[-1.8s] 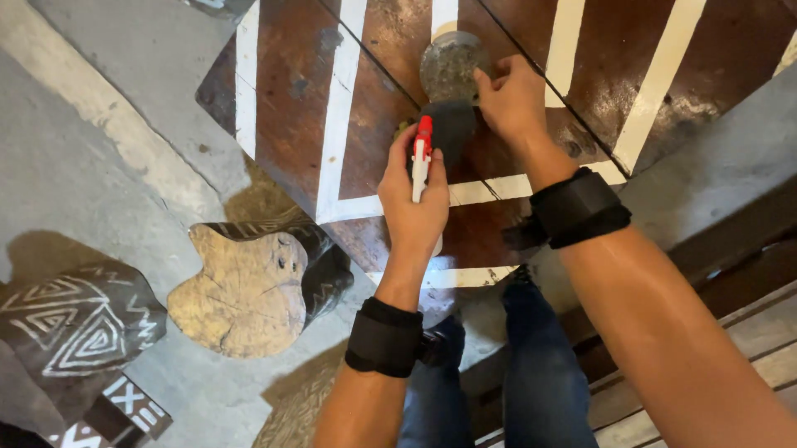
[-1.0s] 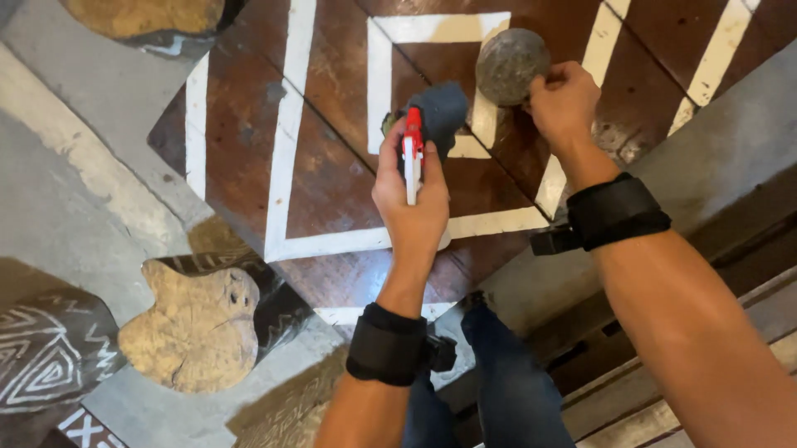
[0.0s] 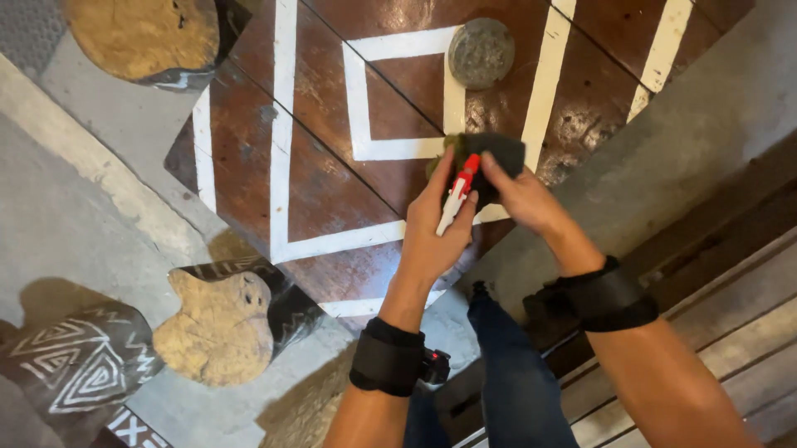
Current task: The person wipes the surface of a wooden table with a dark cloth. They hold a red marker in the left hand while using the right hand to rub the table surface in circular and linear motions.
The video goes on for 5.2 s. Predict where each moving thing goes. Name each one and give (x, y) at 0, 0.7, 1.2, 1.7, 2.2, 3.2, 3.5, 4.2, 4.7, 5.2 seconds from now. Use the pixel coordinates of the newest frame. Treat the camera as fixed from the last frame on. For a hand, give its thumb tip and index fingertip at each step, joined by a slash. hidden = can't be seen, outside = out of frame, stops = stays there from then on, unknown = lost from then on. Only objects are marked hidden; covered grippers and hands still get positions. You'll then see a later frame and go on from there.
white spray bottle with red nozzle: (457, 197) (383, 252) (404, 255) (349, 249) (308, 237) (323, 177) (322, 180) (378, 197) (375, 187) (389, 200)
dark cloth: (488, 162) (534, 225) (534, 226) (501, 190) (384, 180) (389, 137) (451, 167) (443, 214) (505, 198) (446, 213)
left hand: (472, 192)/(450, 147) (399, 261)/(393, 242) (421, 263)/(409, 248) (367, 257)/(360, 248) (324, 238)/(321, 230) (338, 179)/(335, 164) (341, 179)/(336, 162) (391, 202)/(388, 172) (387, 193)/(384, 165) (401, 206)/(400, 176)
right hand: (487, 156)/(474, 158) (563, 239)/(535, 206) (555, 233)/(548, 207) (483, 189)/(515, 176) (362, 216)/(361, 170) (350, 177)/(359, 132) (417, 183)/(433, 145) (418, 237)/(433, 193) (476, 200)/(503, 177) (416, 240)/(429, 198)

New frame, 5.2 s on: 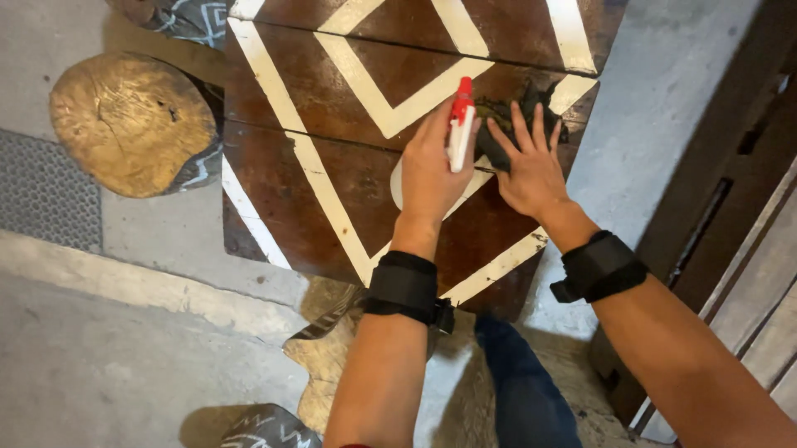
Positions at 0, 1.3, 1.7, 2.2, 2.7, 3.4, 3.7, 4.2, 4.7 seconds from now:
white spray bottle with red nozzle: (460, 126) (431, 243) (389, 239) (392, 242) (358, 255) (369, 282) (347, 293) (333, 323) (392, 340)
dark cloth: (518, 124) (541, 201) (428, 172) (533, 161) (434, 193) (506, 246) (433, 244) (447, 257) (543, 328)
left hand: (477, 123)/(457, 93) (449, 254)/(431, 243) (411, 243)/(398, 232) (416, 243)/(403, 231) (381, 256)/(373, 245) (391, 283)/(386, 269) (369, 293)/(364, 280) (346, 329)/(341, 311) (405, 352)/(394, 337)
right hand: (501, 174)/(490, 119) (538, 211)/(563, 191) (392, 209)/(398, 161) (515, 180)/(546, 151) (429, 230)/(426, 187) (478, 274)/(502, 236) (409, 272)/(437, 239) (438, 285)/(456, 251) (538, 335)/(552, 314)

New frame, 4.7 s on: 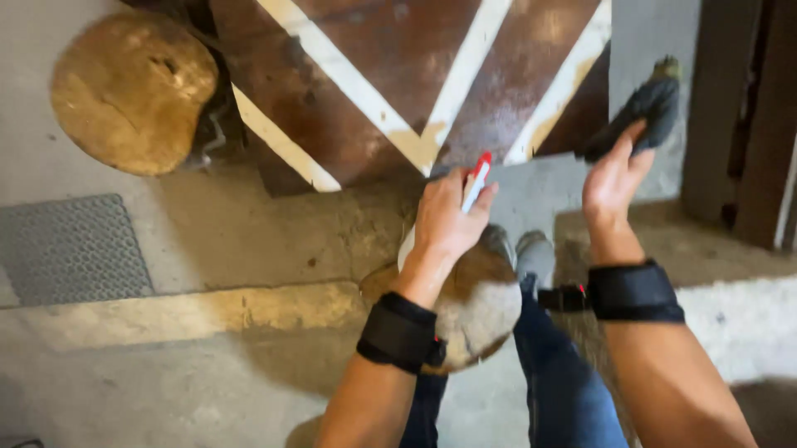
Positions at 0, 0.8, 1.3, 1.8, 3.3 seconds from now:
white spray bottle with red nozzle: (474, 184) (376, 182) (396, 180) (412, 173) (263, 243)
dark cloth: (641, 115) (417, 131) (482, 138) (543, 111) (375, 200)
left hand: (494, 187)/(475, 183) (395, 177)/(387, 168) (418, 178)/(407, 166) (434, 173)/(424, 160) (291, 239)/(283, 219)
right hand: (640, 121)/(645, 98) (408, 185)/(400, 143) (452, 175)/(469, 130) (506, 143)/(538, 97) (383, 210)/(376, 189)

